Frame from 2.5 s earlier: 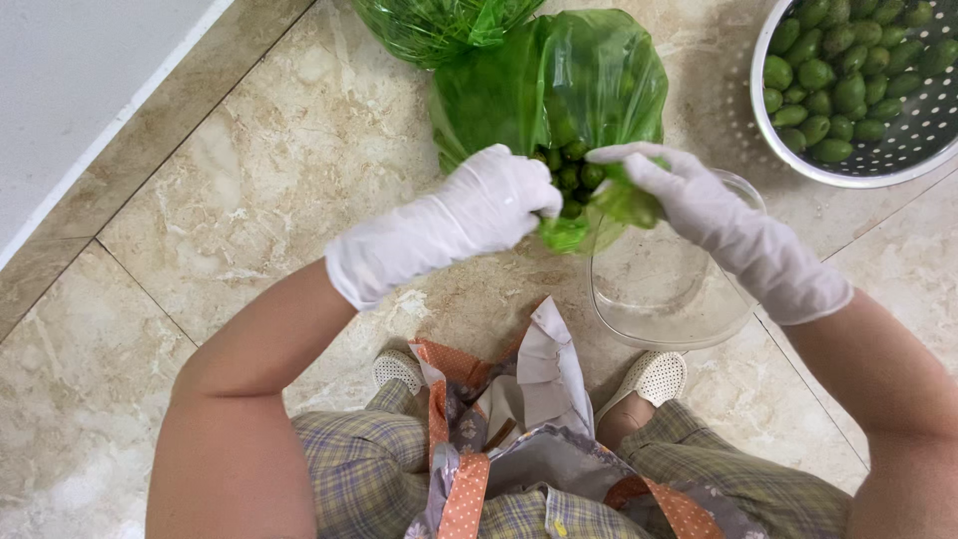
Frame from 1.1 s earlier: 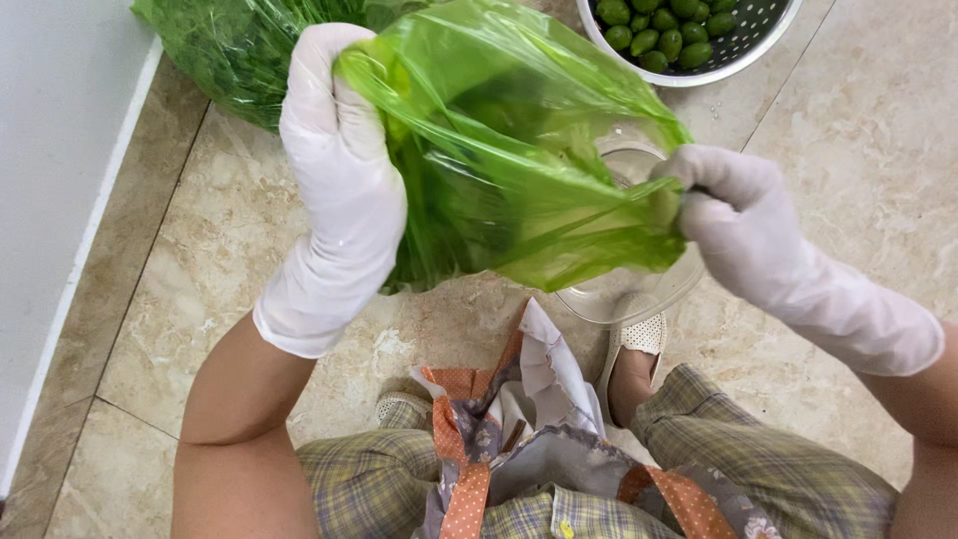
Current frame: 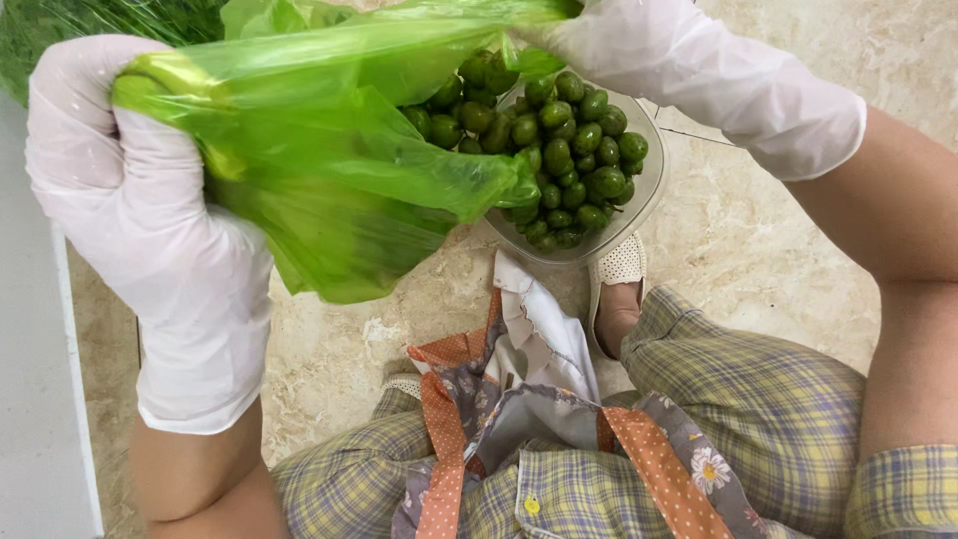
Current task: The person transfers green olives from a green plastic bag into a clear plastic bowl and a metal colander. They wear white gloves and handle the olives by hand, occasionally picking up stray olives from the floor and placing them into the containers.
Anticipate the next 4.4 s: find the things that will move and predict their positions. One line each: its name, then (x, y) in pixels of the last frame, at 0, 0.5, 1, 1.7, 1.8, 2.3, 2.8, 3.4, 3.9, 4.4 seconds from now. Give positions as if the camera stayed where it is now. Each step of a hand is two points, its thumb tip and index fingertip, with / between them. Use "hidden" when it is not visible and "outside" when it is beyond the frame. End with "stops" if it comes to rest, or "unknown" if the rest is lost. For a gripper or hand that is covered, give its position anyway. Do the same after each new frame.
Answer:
open green plastic bag of olives: (359, 150) (409, 141) (404, 141) (398, 142) (378, 152) (401, 132) (402, 133) (567, 143) (589, 171) (594, 126)
left hand: (139, 105)/(179, 111) (259, 106)/(277, 105) (489, 276)/(528, 227) (324, 285)/(339, 285) (316, 321)/(333, 320) (392, 225)/(317, 175) (332, 174)/(335, 157) (516, 269)/(514, 233) (484, 184)/(481, 163) (508, 153)/(510, 107)

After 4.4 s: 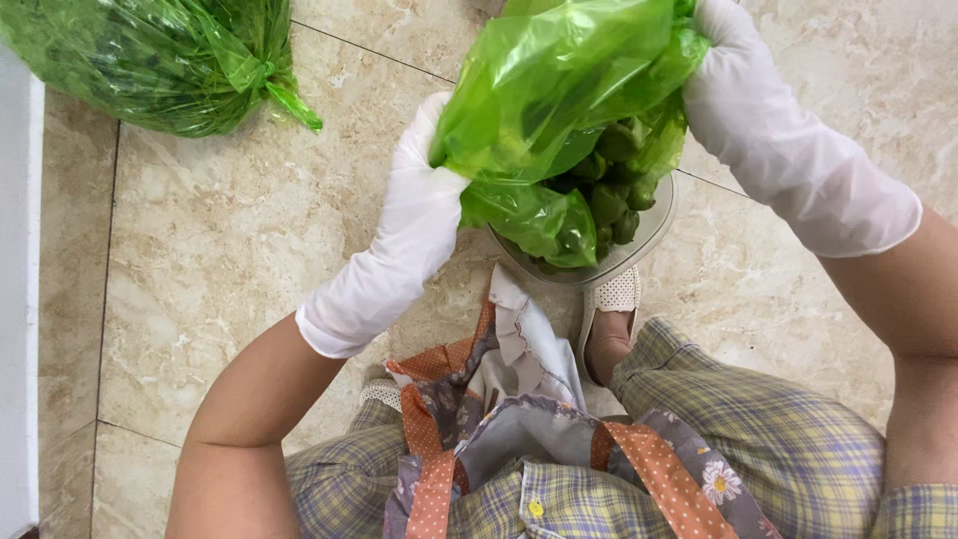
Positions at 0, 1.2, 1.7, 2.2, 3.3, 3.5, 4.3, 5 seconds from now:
open green plastic bag of olives: (561, 120) (544, 124) (562, 117) (501, 99) (472, 147) (468, 143) (402, 211) (440, 187)
left hand: (483, 147)/(483, 104) (459, 158)/(463, 130) (479, 156)/(481, 116) (410, 106)/(402, 68) (508, 300)/(485, 242) (461, 272)/(472, 260) (327, 411)/(342, 406) (363, 184)/(363, 146)
right hand: (638, 31)/(611, 28) (624, 9)/(598, 26) (645, 1)/(629, 17) (594, 20)/outside (539, 71)/(530, 68) (519, 73)/(516, 47) (472, 86)/(453, 53) (488, 66)/(430, 51)

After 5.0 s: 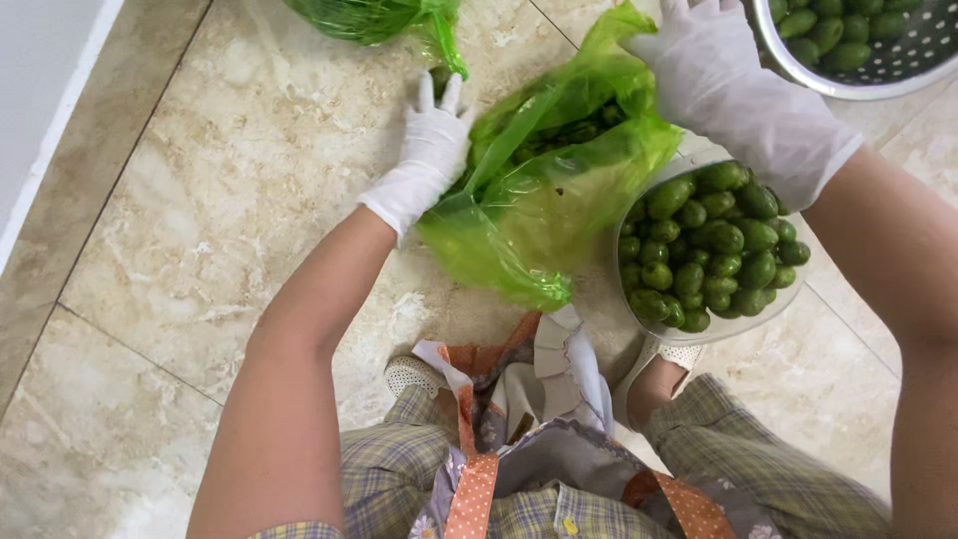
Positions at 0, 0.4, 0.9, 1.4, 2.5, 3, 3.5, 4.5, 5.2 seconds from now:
open green plastic bag of olives: (546, 172) (544, 163) (544, 163) (553, 184) (508, 210) stops
left hand: (458, 137)/(474, 100) (415, 91)/(409, 60) (687, 277)/(725, 212) (514, 212)/(518, 193) (469, 222)/(447, 168) (445, 231)/(443, 207) (562, 259)/(575, 233) (536, 218)/(541, 199) (518, 201)/(522, 186)
right hand: (671, 79)/(621, 39) (760, 128)/(743, 116) (806, 205)/(821, 152) (573, 200)/(551, 185) (524, 223)/(534, 162) (507, 221)/(508, 194) (642, 293)/(613, 274) (672, 239)/(677, 212) (671, 231)/(663, 212)

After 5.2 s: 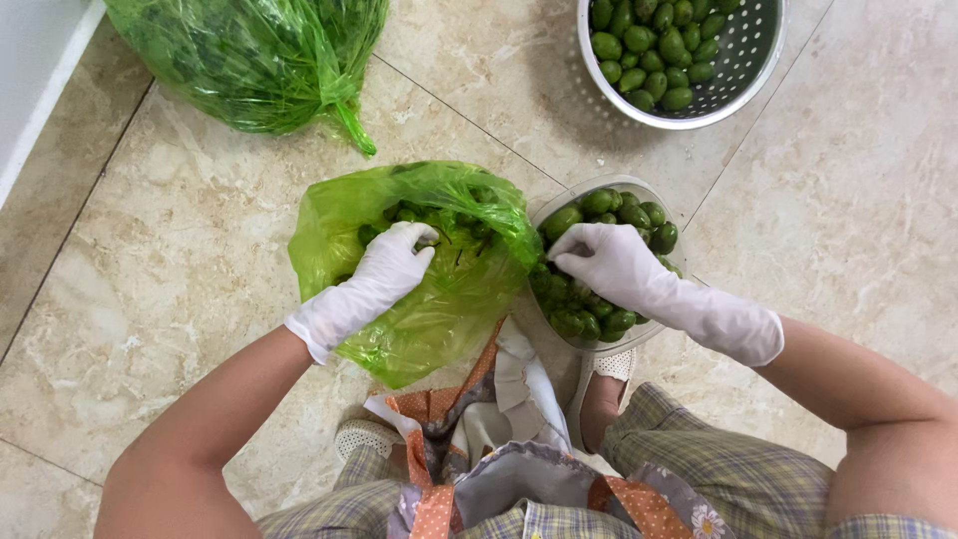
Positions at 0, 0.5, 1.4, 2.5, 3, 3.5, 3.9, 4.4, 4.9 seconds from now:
open green plastic bag of olives: (412, 262) (412, 262) (412, 262) (411, 191) (377, 217) (371, 225) (351, 227) (332, 246) (302, 269)
clear plastic bowl: (605, 264) (605, 264) (625, 285) (467, 266) (483, 252) (442, 279) (379, 291) (399, 257) (402, 236)
left hand: (432, 253)/(434, 239) (440, 273)/(443, 265) (544, 354)/(543, 342) (389, 317)/(385, 283) (364, 352)/(370, 340) (402, 371)/(400, 366) (343, 361)/(352, 354) (311, 370)/(319, 360) (160, 311)/(183, 297)
right hand: (563, 259)/(555, 244) (707, 198)/(697, 186) (705, 278)/(712, 269) (550, 256)/(560, 255) (570, 235)/(578, 234) (498, 288)/(503, 290) (450, 312)/(437, 247) (377, 211)/(427, 193) (385, 133)/(427, 158)

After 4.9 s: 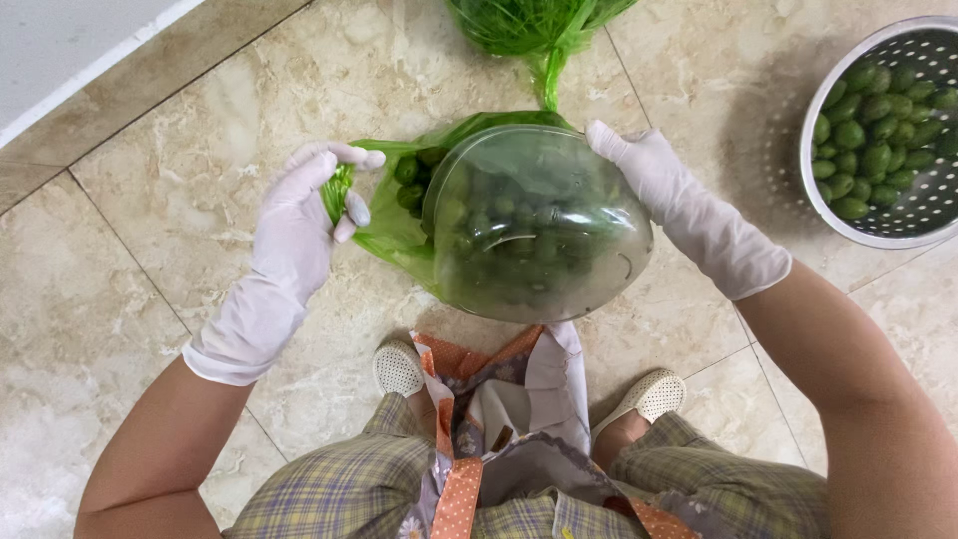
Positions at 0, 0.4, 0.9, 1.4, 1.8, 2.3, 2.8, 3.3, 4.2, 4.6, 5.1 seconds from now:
open green plastic bag of olives: (457, 202) (469, 190) (480, 200) (500, 183) stops
clear plastic bowl: (539, 225) (533, 203) (694, 159) (722, 280) (721, 255) stops
metal colander: (891, 135) (891, 135) (891, 135) (891, 135) (838, 190) (871, 219) (743, 254) (852, 265) (917, 155) stops
green olive: (662, 147) (662, 147) (662, 147) (662, 147) (662, 147) (662, 147) (662, 147) (662, 147) (662, 147) (705, 124) (756, 97)
green olive: hidden hidden (634, 339) (634, 339) (634, 339) (634, 339) (634, 339) (608, 302) hidden hidden hidden
left hand: (322, 162)/(347, 162) (326, 123)/(351, 128) (386, 138)/(395, 131) (516, 375)/(559, 371) (494, 378)/(520, 357) (475, 355)/(501, 347) (463, 305)/(467, 301) (407, 310)/(409, 314) (646, 217)/(666, 185) (630, 129)/(644, 124) (721, 136)/(736, 109)
right hand: (593, 133)/(595, 173) (612, 119)/(565, 131) (746, 170)/(750, 170) (645, 373)/(676, 366) (796, 255)/(759, 258) (798, 279)/(794, 272) (734, 336)/(764, 326) (814, 302)/(810, 287) (737, 279)/(743, 276) (820, 164)/(841, 128) (785, 140)/(763, 118)

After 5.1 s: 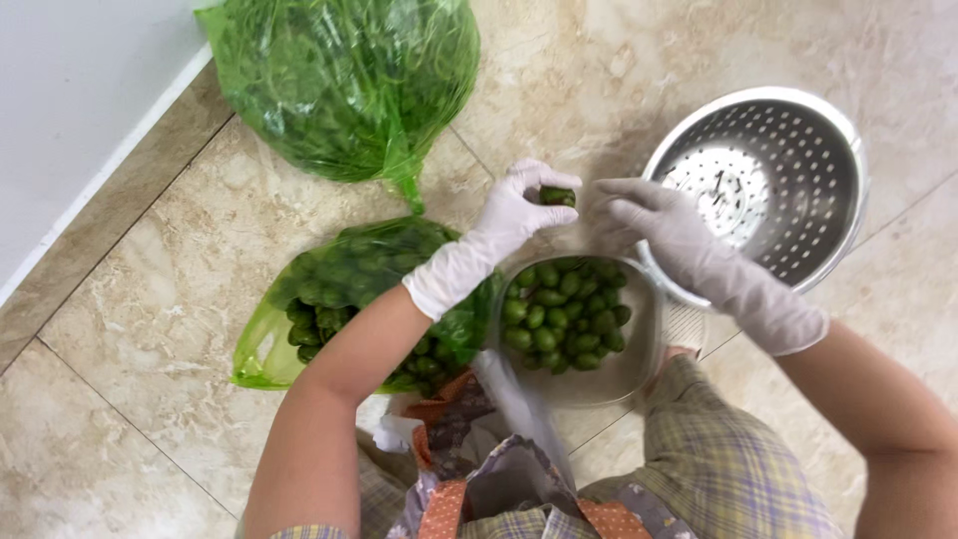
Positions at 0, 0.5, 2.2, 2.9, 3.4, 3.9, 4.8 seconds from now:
open green plastic bag of olives: (359, 307) (359, 307) (359, 307) (359, 307) (393, 238) (402, 206) (423, 225)
green olive: (557, 196) (636, 159) outside hidden hidden hidden hidden
left hand: (571, 212)/(575, 187) (615, 156)/(627, 150) (594, 34)/(588, 28) (384, 139)/(369, 122) (285, 269)/(265, 233) (317, 207)/(300, 204) (410, 404)/(414, 366)
right hand: (618, 209)/(602, 188) (650, 148)/(615, 140) outside (585, 287)/(567, 279) (495, 270)/(508, 272) (503, 138)/(505, 136) (488, 359)/(473, 346)

